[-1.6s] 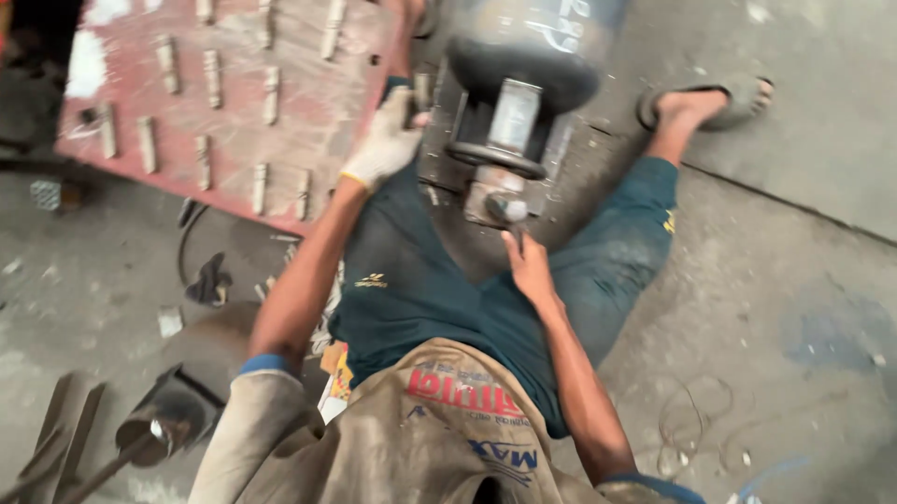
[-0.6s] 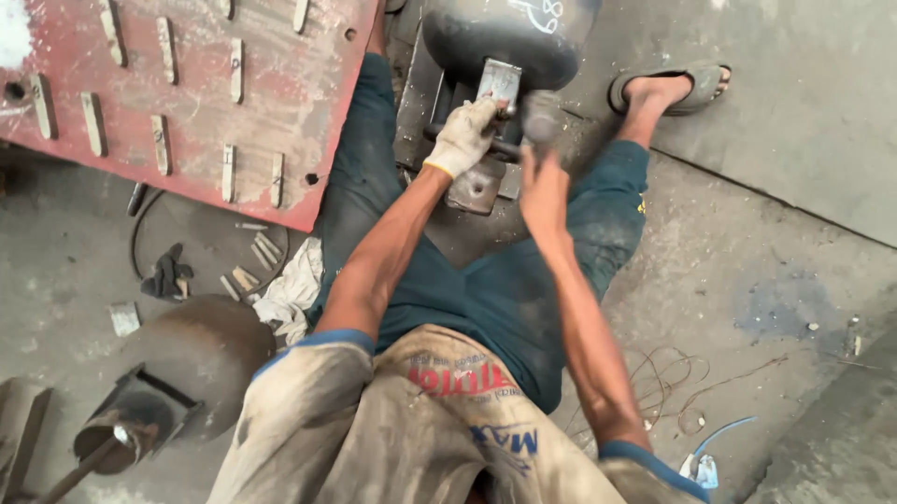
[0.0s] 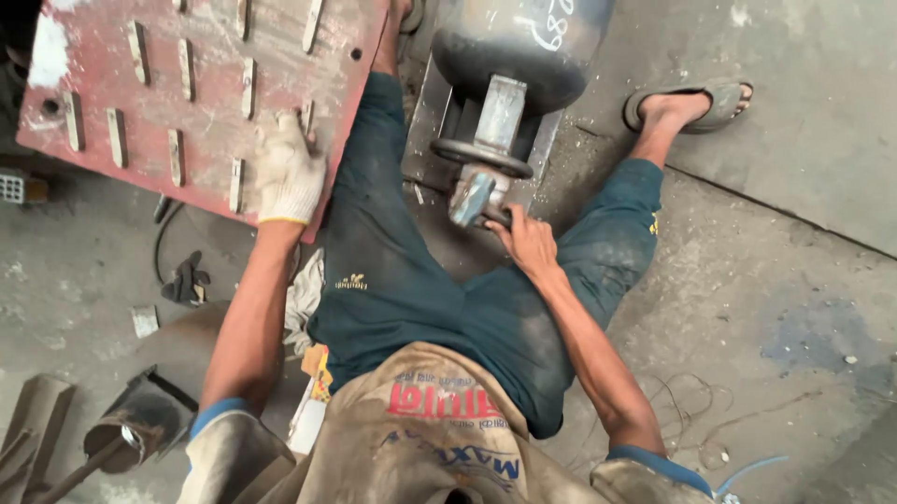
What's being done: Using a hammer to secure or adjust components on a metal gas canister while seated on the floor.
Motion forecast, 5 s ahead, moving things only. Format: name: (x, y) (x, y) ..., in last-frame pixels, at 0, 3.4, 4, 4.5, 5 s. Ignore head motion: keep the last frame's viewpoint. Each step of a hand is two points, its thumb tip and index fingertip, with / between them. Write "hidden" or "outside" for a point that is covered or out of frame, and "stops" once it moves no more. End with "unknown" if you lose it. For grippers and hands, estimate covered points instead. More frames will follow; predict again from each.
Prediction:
blue-headed hammer: (476, 203) (446, 241) stops
steel gas canister marked 291: hidden hidden outside outside (494, 21)
steel stamping punch: (307, 123) (273, 168) stops
left hand: (308, 142)/(299, 119) (412, 50)/(413, 41) outside (489, 48)/(480, 27) (401, 139)/(382, 120)

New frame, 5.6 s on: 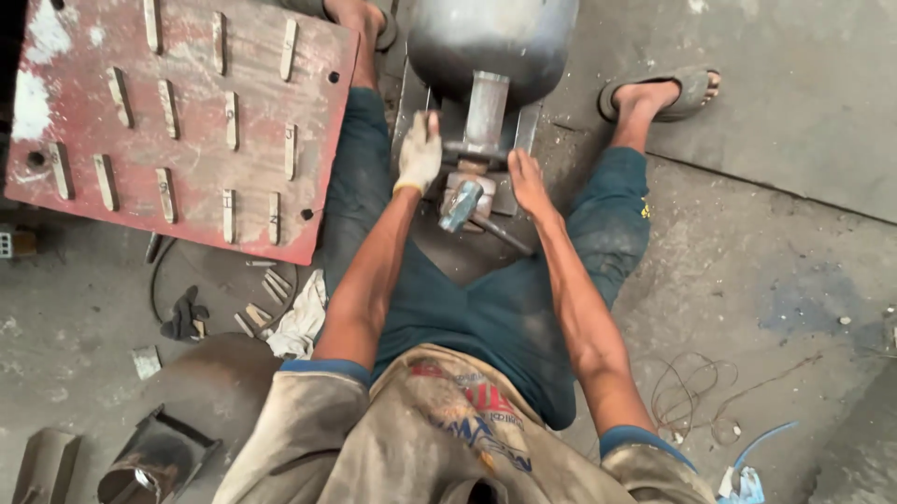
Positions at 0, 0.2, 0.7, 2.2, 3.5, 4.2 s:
blue-headed hammer: (468, 210) (468, 210) (471, 201) (483, 222) (537, 148) (486, 215)
steel gas canister marked 291: (492, 31) (492, 39) (486, 41) (466, 39) stops
steel stamping punch: (275, 217) (275, 217) (275, 217) (287, 198) (474, 97) (270, 215)
left hand: (434, 122)/(429, 116) (430, 129)/(435, 134) (413, 157)/(409, 140) (298, 210)/(291, 192) (480, 121)/(479, 103) (259, 217)/(220, 188)
right hand: (511, 158)/(514, 153) (504, 168)/(505, 164) (475, 219)/(501, 210) (482, 241)/(491, 247) (522, 179)/(522, 188) (489, 236)/(492, 250)

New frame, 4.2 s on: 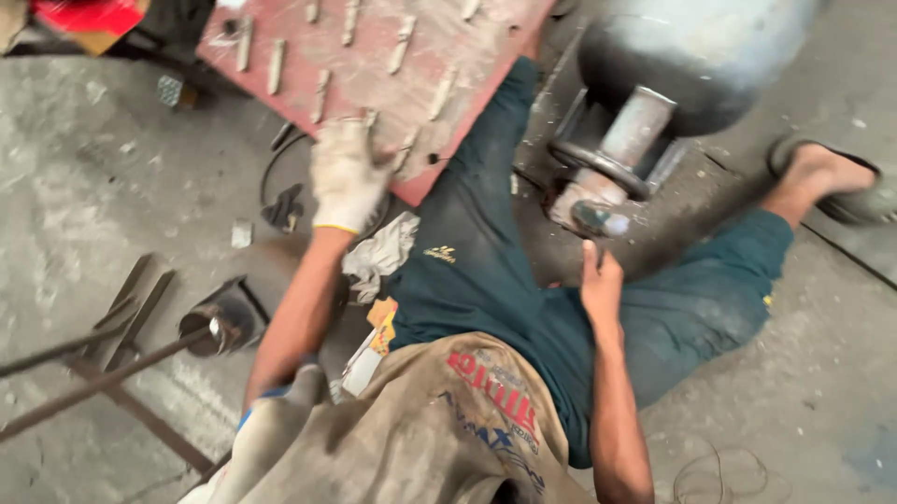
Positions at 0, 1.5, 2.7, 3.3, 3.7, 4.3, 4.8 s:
blue-headed hammer: (598, 224) (627, 199) (583, 246) (611, 221) (890, 156) (715, 156) (617, 224)
steel gas canister marked 291: (694, 35) (694, 35) outside (688, 12) (689, 35) (667, 62) (722, 14)
steel stamping punch: (369, 129) (599, 104) (372, 133) stops
left hand: (387, 152)/(364, 114) (584, 131)/(592, 111) (564, 105)/(576, 126) (561, 103)/(546, 98) (568, 116)/(559, 110) (568, 130)/(559, 120) (586, 85)/(584, 66)
right hand: (588, 245)/(584, 259) (624, 215)/(620, 226) (574, 267)/(566, 278) (610, 243)/(600, 254) (801, 179)/(773, 174) (687, 176)/(691, 177) (607, 239)/(608, 246)

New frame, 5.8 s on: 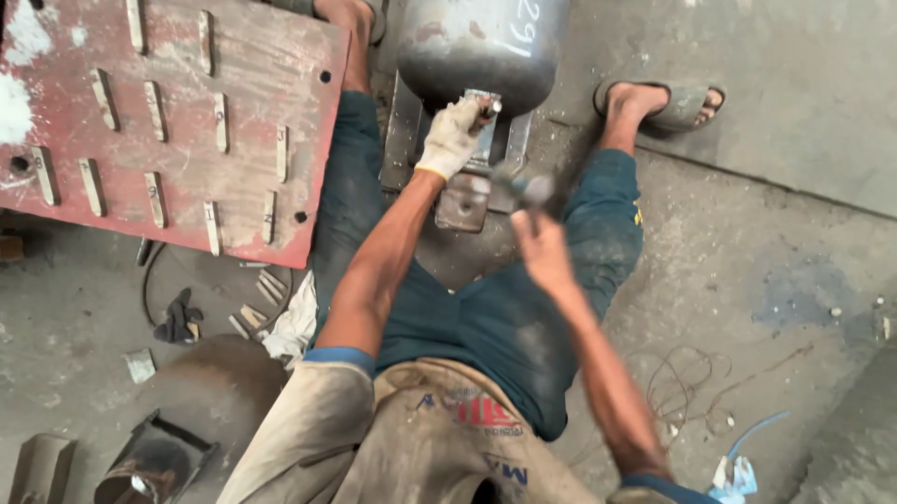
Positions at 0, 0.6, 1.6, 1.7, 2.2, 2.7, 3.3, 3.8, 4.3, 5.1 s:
blue-headed hammer: (524, 192) (520, 152) (482, 224) (482, 224) (541, 174) (527, 116) (493, 196) (498, 206) (490, 212) (508, 156)
steel stamping punch: (491, 106) (460, 110) (269, 60) stops
steel stamping punch: (206, 42) (206, 42) (216, 5) (257, 13) (491, 111) (472, 98) (170, 10) (179, 44) stops
steel stamping punch: (136, 24) (136, 24) (136, 24) (136, 24) (136, 24) (136, 24) (136, 24) (129, 2) (480, 117) (450, 122)
left hand: (478, 125)/(488, 109) (467, 121)/(468, 108) (231, 26)/(223, 7) (282, 33)/(280, 10) (479, 129)/(491, 112) (468, 125)/(480, 101) (228, 26)/(201, 10) (139, 2)/outside (471, 136)/(480, 117) (460, 136)/(463, 117)
right hand: (518, 217)/(520, 219) (508, 182)/(509, 183) (482, 243)/(482, 243) (481, 244)/(481, 245) (533, 208)/(540, 216) (511, 148)/(517, 154) (489, 222)/(490, 237) (496, 227)/(499, 243) (491, 235)/(495, 246) (500, 186)/(504, 180)

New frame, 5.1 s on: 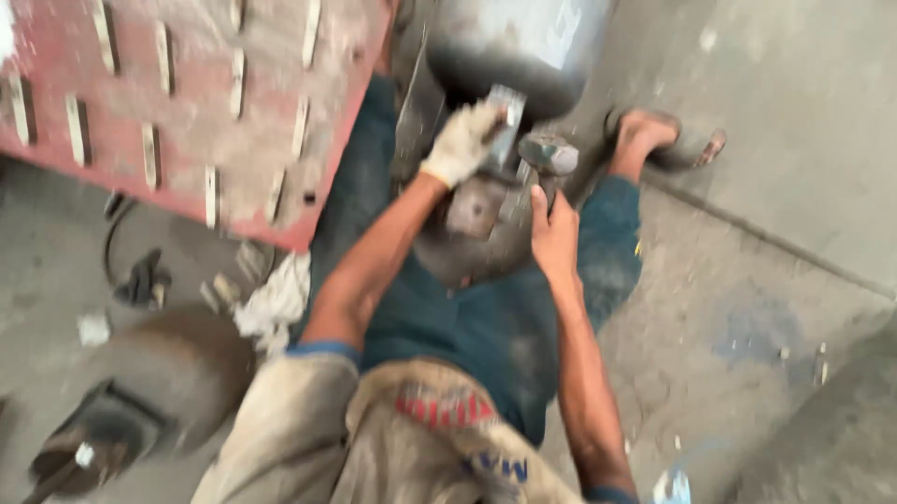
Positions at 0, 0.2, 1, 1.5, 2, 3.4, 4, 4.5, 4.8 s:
blue-headed hammer: (548, 160) (494, 195) (522, 196) (507, 212) (525, 207) (514, 202) (503, 199) (518, 201) (818, 119)
steel stamping punch: (499, 115) (453, 63) outside stops
steel stamping punch: (105, 36) (105, 36) outside outside (533, 111) outside (91, 4) stops
steel stamping punch: (150, 155) (150, 155) (150, 155) (150, 155) (150, 155) (150, 155) (156, 94) (530, 110) (520, 103)
left hand: (497, 128)/(505, 109) (452, 87)/(451, 62) outside (313, 13)/outside (515, 126)/(534, 107) outside (188, 107)/(168, 82) (522, 122)/(538, 105) (508, 119)/(526, 97)
right hand: (535, 189)/(538, 183) (494, 225)/(492, 227) (516, 218)/(511, 230) (505, 232)/(510, 233) (523, 229)/(522, 232) (503, 224)/(505, 236) (495, 219)/(503, 215) (517, 220)/(514, 228) (684, 171)/(670, 193)

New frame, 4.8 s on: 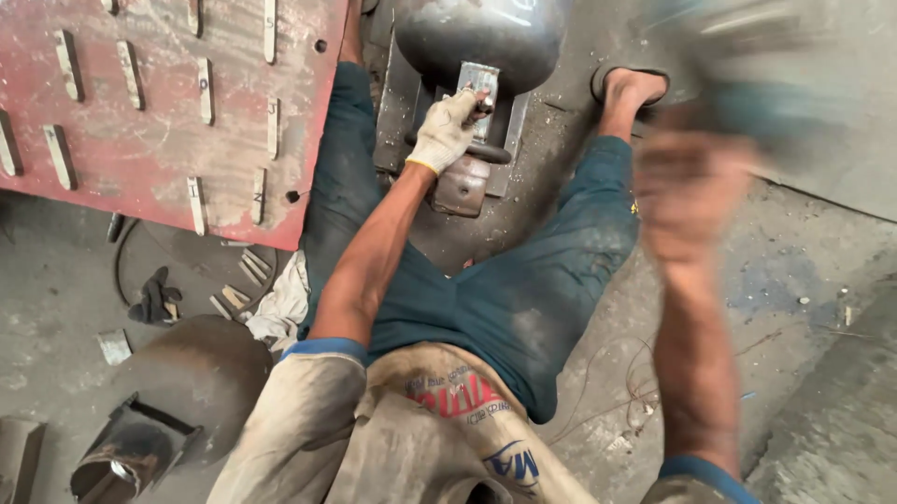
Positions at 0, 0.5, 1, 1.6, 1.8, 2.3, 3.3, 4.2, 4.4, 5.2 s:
blue-headed hammer: (757, 84) (487, 177) (477, 177) (479, 184) (471, 197) (493, 191) (478, 200) (478, 194) (474, 194) (804, 103)
steel stamping punch: (273, 127) (273, 127) (273, 127) (273, 127) (273, 127) (273, 127) (273, 127) (287, 84) (407, 51) (470, 94)
steel stamping punch: (482, 101) (445, 99) (88, 151) (105, 158) stops
steel stamping punch: (130, 74) (130, 74) (130, 74) (96, 10) (172, 37) (481, 100) (319, 61) (118, 54) stops
left hand: (474, 117)/(488, 94) (446, 123)/(445, 97) (114, 159)/(88, 140) (105, 25)/(76, 6) (206, 36)/(200, 21) (471, 114)/(484, 97) (330, 79)/(317, 54) (290, 99)/(271, 74) (404, 80)/(402, 59) (462, 108)/(471, 94)
right hand: (637, 150)/(629, 173) (486, 201)/(488, 198) (475, 203)/(476, 218) (476, 209)/(474, 224) (470, 219)/(469, 233) (491, 215)/(494, 223) (466, 221)/(469, 225) (473, 217)/(470, 228) (472, 218)/(468, 227) (630, 132)/(613, 124)

